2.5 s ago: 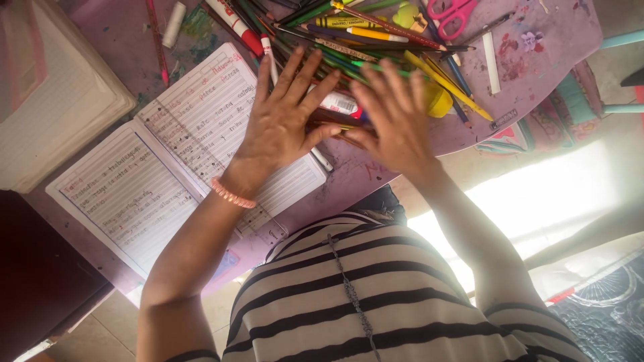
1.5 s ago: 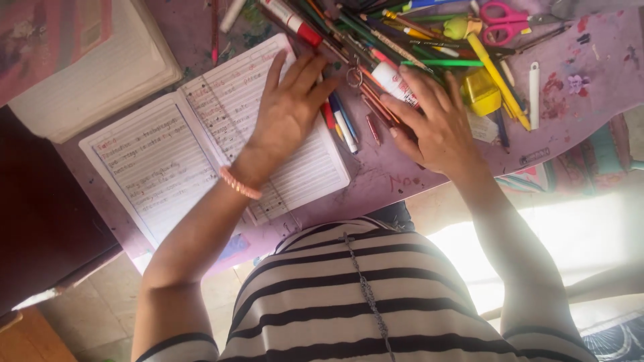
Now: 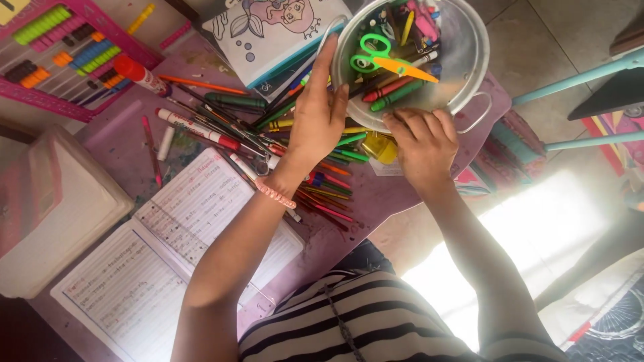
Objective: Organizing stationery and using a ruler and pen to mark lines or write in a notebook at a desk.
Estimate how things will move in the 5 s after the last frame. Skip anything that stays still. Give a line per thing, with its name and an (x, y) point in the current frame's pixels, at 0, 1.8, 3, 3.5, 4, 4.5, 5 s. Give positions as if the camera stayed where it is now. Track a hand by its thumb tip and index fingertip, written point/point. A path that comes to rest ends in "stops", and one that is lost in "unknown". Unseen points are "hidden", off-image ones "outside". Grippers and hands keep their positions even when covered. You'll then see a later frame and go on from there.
metal pot with wire handles: (411, 62) (448, 73) (423, 80) (420, 82) (425, 81) (419, 77) (409, 77)
bunch of crayons and green-orange scissors: (392, 74) hidden (319, 81) (324, 82) (335, 84) (324, 83) (307, 93)
right hand: (393, 126)/(387, 115) (404, 128)/(400, 110) (370, 124)/(361, 89) (415, 84)/(425, 61) (422, 82)/(424, 57) (386, 110)/(381, 84) (377, 126)/(367, 106)

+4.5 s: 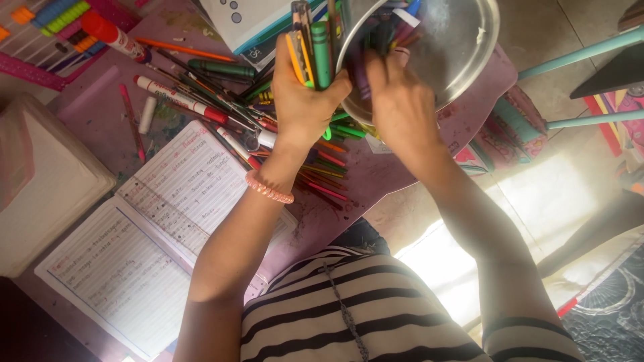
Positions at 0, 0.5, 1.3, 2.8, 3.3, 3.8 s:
metal pot with wire handles: (419, 48) (408, 48) hidden (415, 35) hidden hidden
bunch of crayons and green-orange scissors: (313, 54) (296, 66) (286, 73) (424, 56) hidden hidden
pile of colored pencils and pens: (297, 141) (297, 141) (297, 141) (297, 141) (297, 141) (301, 126)
left hand: (345, 72)/(319, 47) (332, 81)/(307, 52) (324, 86)/(307, 58) (429, 20)/outside unknown
right hand: (382, 86)/(377, 56) (371, 104)/(361, 82) unknown

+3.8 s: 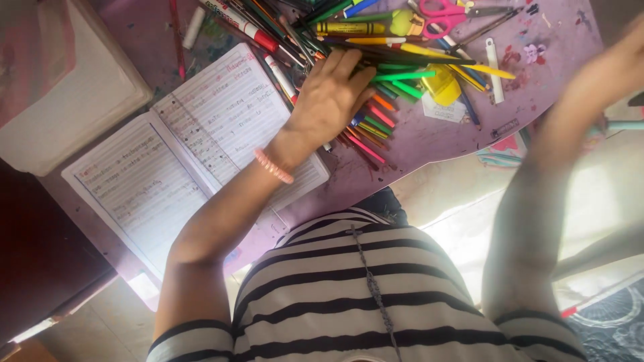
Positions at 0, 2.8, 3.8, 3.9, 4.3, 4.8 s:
white glue stick with red label and blue base: (345, 87) (345, 87) (339, 80) (331, 92) (325, 108) (535, 68)
pile of colored pencils and pens: (367, 75) (327, 67) (353, 58) (357, 58) (348, 65) (356, 77)
thick white Borrable marker with red cap: (241, 22) (241, 22) (231, 41) (238, 33) (231, 35) (249, 50)
right hand: outside/(632, 34) (297, 145)/(293, 121) (319, 123)/(336, 83) (325, 128)/(327, 97) (338, 125)/(331, 104) (501, 87)/(545, 67)

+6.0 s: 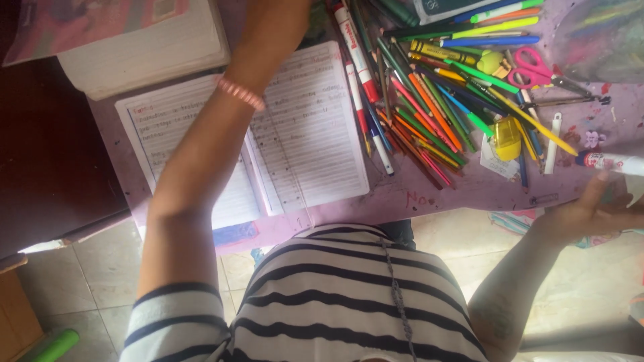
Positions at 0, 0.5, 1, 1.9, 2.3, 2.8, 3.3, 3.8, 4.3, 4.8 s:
clear plastic ruler: (276, 146) (276, 146) (265, 138) (265, 134) (268, 135) (265, 127) (267, 128) (268, 132) stops
dark pencil: hidden hidden hidden hidden (194, 78) (194, 74) (169, 83) (209, 131) (196, 113) (191, 111)
right hand: (598, 176)/outside (528, 159)/(602, 173) (253, 174)/(242, 129) (237, 148)/(233, 100) (238, 147)/(234, 98) (236, 142)/(233, 92) (236, 138)/(234, 94) (246, 135)/(234, 95) stops

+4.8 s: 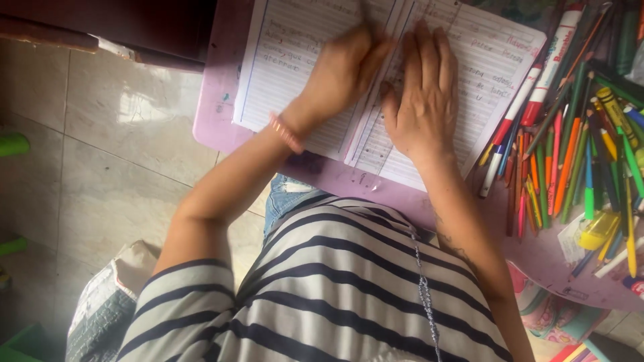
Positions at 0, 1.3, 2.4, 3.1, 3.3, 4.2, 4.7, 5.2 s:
clear plastic ruler: (404, 95) (391, 93) (416, 92) (421, 88) (419, 94) (417, 101) stops
dark pencil: (366, 18) (281, 92) hidden hidden (363, 31) (323, 123) (315, 136) (317, 144)
left hand: (381, 69)/(373, 68) (325, 119)/(324, 124) (380, 31)/(384, 27) (401, 17)/(395, 17) (394, 46)/(387, 45) (361, 128)/(361, 123) (359, 133)/(357, 127) (356, 151)/(351, 146)
right hand: (391, 88)/(414, 38) (381, 77)/(404, 33) (370, 117)/(409, 59) (385, 104)/(409, 55) (388, 102)/(413, 54) (392, 109)/(413, 56) stops

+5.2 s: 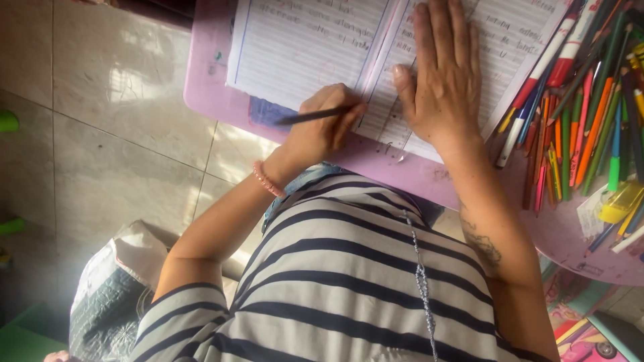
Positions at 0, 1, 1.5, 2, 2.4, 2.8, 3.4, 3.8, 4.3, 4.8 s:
open lined notebook: (380, 50) (414, 41) (440, 43) (399, 32) (400, 48) (389, 43) (389, 43) (399, 23) (406, 28) (410, 26)
clear plastic ruler: (423, 60) (493, 74) (510, 92) (512, 80) (514, 78) (491, 77) (540, 61) (579, 31) (579, 31) hidden
dark pencil: (317, 115) outside hidden hidden hidden hidden hidden hidden hidden hidden
pile of colored pencils and pens: (578, 131) (578, 131) (578, 131) (578, 131) (578, 131) (578, 131) (578, 131) (578, 131) (613, 123) (637, 131)
slim white marker with red cap: (543, 62) (543, 62) (543, 62) (543, 62) (543, 62) (543, 62) (543, 62) (543, 62) (565, 84) (624, 70)
left hand: (360, 121)/(355, 115) (619, 92)/(548, 97) (500, 88)/(524, 35) (532, 77)/outside (398, 127)/(413, 49) (301, 72)/(306, 50) (376, 148)/(377, 102) (428, 154)/(450, 119) (434, 171)/(480, 136) (459, 93)/(467, 38)
right hand: (396, 68)/(423, 11) (391, 182)/(398, 141) (603, 210)/outside (605, 163)/(639, 154) (460, 109)/(505, 63) (338, 131)/(346, 64) (440, 141)/(484, 85) (452, 171)/(486, 127) (511, 141)/(579, 119) (452, 141)/(461, 128)

